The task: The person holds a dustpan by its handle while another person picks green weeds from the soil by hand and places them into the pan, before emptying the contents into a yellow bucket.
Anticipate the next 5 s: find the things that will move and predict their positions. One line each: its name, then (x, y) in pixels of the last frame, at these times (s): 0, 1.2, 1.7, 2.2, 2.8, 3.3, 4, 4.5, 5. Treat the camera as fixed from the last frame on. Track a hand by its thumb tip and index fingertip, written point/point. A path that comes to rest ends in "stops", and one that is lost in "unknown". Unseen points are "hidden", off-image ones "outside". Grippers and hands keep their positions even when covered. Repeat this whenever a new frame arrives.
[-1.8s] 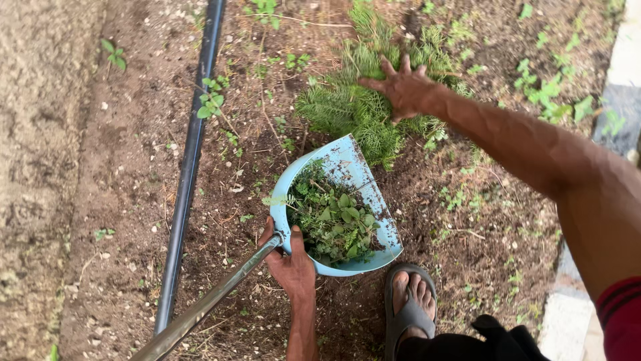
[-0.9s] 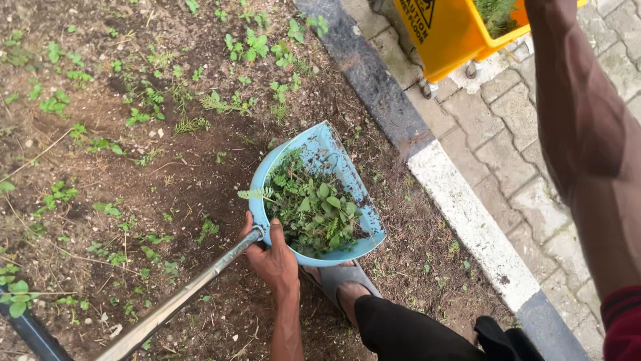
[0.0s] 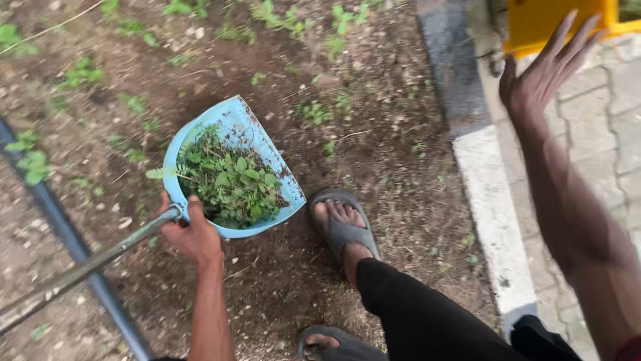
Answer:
light blue long-handled dustpan: (230, 170) (133, 309) outside outside outside (154, 327) (180, 246) (184, 225) (184, 225)
left hand: (192, 200)/(168, 193) (39, 323)/(27, 319) outside outside outside outside/(3, 319) outside unknown
right hand: (517, 58)/(571, 29) (367, 185)/(375, 165) (250, 214)/(246, 173) outside outside outside/(140, 344) unknown

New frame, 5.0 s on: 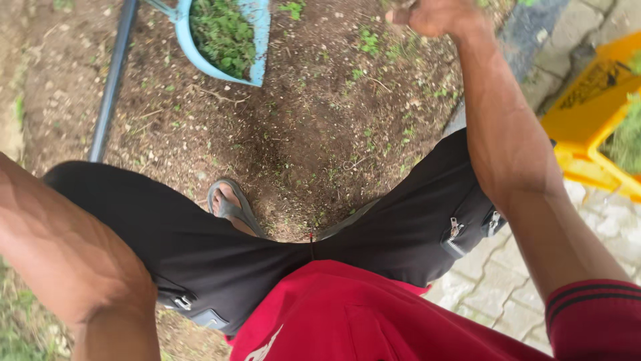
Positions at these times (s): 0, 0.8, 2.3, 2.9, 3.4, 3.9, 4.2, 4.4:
light blue long-handled dustpan: (224, 32) (224, 32) (224, 32) (224, 32) (240, 21) stops
handful of small green weeds: hidden (367, 26) (386, 8) (347, 49) outside outside (291, 0) outside
left hand: (79, 131)/(55, 120) (234, 78)/(233, 86) (287, 72)/(283, 64) (261, 71)/(247, 71) (190, 2)/(194, 15) (180, 6)/(196, 20) stops

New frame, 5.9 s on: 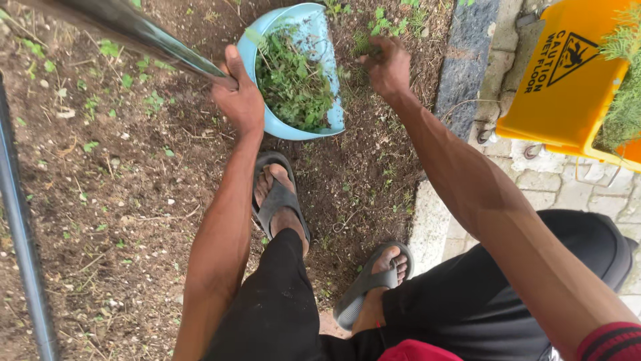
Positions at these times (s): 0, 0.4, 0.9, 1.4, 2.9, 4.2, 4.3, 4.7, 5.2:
light blue long-handled dustpan: (291, 72) (293, 71) (295, 64) (296, 65) (252, 87) (228, 75) (219, 77) stops
handful of small green weeds: (367, 47) (379, 66) (367, 46) (395, 41) hidden hidden hidden hidden hidden
handful of small green weeds: hidden hidden hidden hidden hidden outside outside outside (276, 2)
left hand: (229, 55)/(242, 81) (227, 50)/(240, 77) (229, 46)/(240, 75) (231, 48)/(242, 76) (187, 76)/(203, 102) (154, 75)/(177, 99) (144, 81)/(170, 105) stops
right hand: (367, 56)/(368, 44) (389, 56)/(380, 52) (388, 41)/(376, 38) (395, 43)/(392, 47) (314, 70)/(310, 69) outside outside outside outside/(270, 2)

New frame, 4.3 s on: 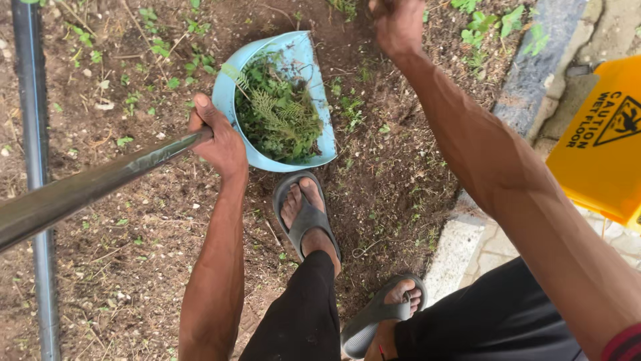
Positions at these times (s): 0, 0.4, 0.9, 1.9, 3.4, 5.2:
light blue long-handled dustpan: (276, 103) (272, 105) (274, 102) (354, 90) (358, 91) (360, 92)
handful of small green weeds: (381, 6) (348, 13) (340, 27) hidden hidden hidden
broad-leaved weed clump: (478, 24) (478, 24) (478, 24) (484, 23) (499, 32) hidden
left hand: (204, 102)/(222, 126) (203, 103)/(222, 125) (204, 100)/(223, 122) (291, 70)/(297, 97) (297, 75)/(300, 101) (298, 76)/(301, 101)
right hand: (387, 5)/(378, 9) (358, 8)/(343, 2) (344, 22)/(333, 26) outside (504, 33)/(493, 37) unknown

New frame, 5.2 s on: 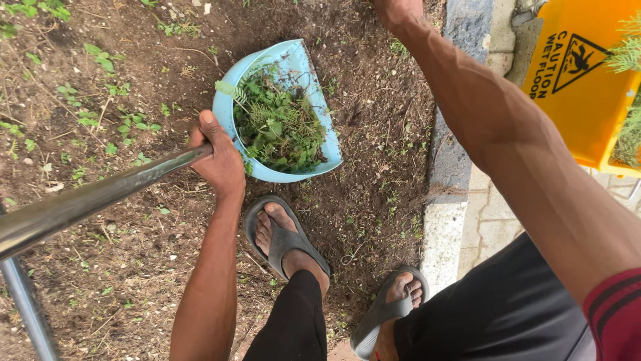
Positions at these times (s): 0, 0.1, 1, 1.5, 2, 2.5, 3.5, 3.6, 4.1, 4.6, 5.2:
light blue long-handled dustpan: (278, 112) (276, 112) (277, 120) (242, 155) (238, 173) (291, 191) (311, 198) (311, 199) (337, 212) (361, 233) (362, 271)
left hand: (206, 117)/(223, 137) (207, 118)/(223, 138) (204, 117)/(220, 140) (171, 152)/(194, 168) (172, 163)/(195, 179) (238, 164)/(252, 182) (250, 164)/(261, 182) (251, 164)/(261, 184) (262, 167)/(269, 190) (285, 225)/(243, 211) (296, 290)/(264, 261)

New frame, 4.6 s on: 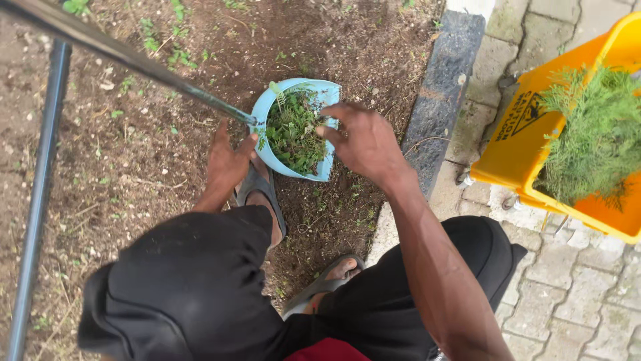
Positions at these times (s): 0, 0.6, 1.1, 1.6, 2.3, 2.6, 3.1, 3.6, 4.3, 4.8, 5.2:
light blue long-handled dustpan: (295, 129) (284, 145) (253, 129) (131, 113) (5, 98) outside outside outside (26, 82) (36, 80) (38, 86)
left hand: (254, 140)/(229, 123) (243, 190)/(229, 164) (254, 113)/(246, 122) (136, 99)/(143, 101) (14, 97)/(32, 109) outside/(12, 112) outside/(8, 113) outside (37, 136)/(44, 140) (59, 134)/(42, 130) (56, 131)/(48, 131)
right hand: (320, 130)/(323, 113) (316, 103)/(318, 84) (283, 114)/(292, 100) (217, 102)/(227, 89) (148, 18)/(161, 4) outside (225, 26)/(247, 16) (265, 60)/(300, 50) (209, 53)/(208, 46) (168, 15)/(164, 20) (177, 41)/(175, 46)

